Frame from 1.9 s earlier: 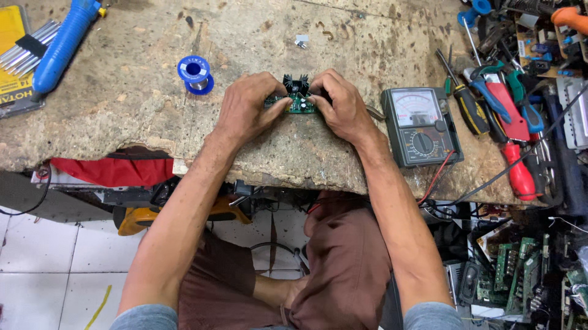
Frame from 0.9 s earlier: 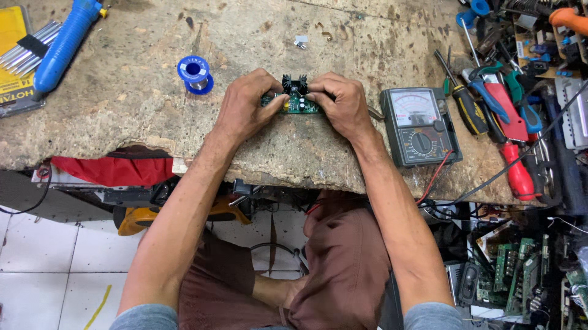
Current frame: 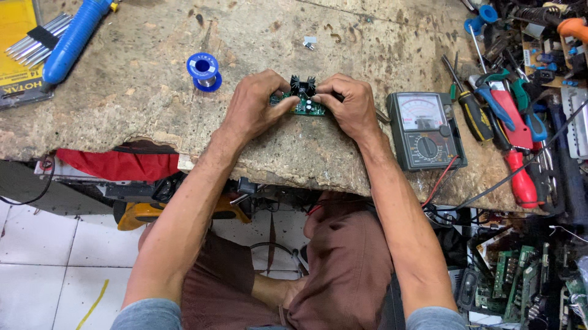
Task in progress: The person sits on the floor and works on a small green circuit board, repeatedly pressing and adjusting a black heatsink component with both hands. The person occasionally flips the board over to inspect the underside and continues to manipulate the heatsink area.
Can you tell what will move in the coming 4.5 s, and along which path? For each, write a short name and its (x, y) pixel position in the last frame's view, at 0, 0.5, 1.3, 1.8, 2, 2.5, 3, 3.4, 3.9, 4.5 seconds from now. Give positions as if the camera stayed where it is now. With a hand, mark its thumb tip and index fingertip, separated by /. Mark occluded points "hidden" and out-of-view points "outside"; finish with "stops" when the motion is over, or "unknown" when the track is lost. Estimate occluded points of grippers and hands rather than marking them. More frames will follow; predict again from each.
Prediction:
right hand: (313, 96)/(315, 92) (312, 97)/(315, 92) (308, 100)/(304, 84) stops

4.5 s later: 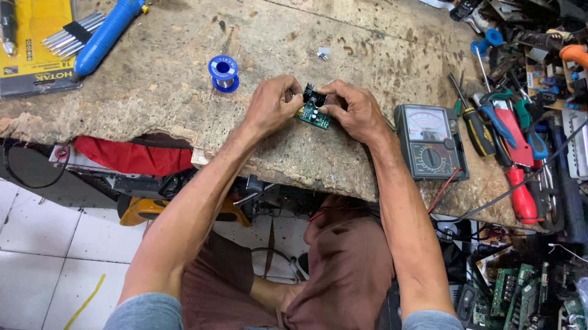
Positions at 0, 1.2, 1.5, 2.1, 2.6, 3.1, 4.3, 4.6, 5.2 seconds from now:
left hand: (301, 98)/(301, 98) (301, 97)/(303, 96) (302, 96)/(302, 95) (297, 96)/(303, 93) (296, 99)/(303, 92) (312, 120)/(313, 82) (306, 113)/(310, 92) (305, 113)/(309, 92) (307, 112)/(312, 87)
right hand: (320, 108)/(319, 91) (319, 105)/(319, 89) (314, 107)/(319, 91) (304, 98)/(318, 93) (324, 105)/(324, 82) (322, 111)/(323, 88) (326, 111)/(321, 94) (326, 112)/(326, 95) (324, 108)/(327, 107)

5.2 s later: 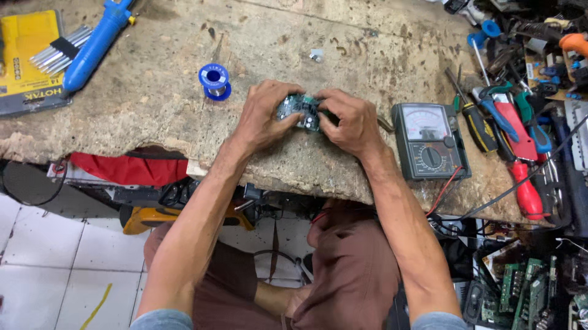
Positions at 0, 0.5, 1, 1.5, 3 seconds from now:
small metal cutting pliers: (383, 123) (383, 123) (383, 123) (383, 123) (363, 113)
right hand: (318, 113)/(320, 111) (316, 114)/(319, 113) (314, 114)/(318, 114) (312, 116)/(316, 117) (364, 125)/(371, 124)

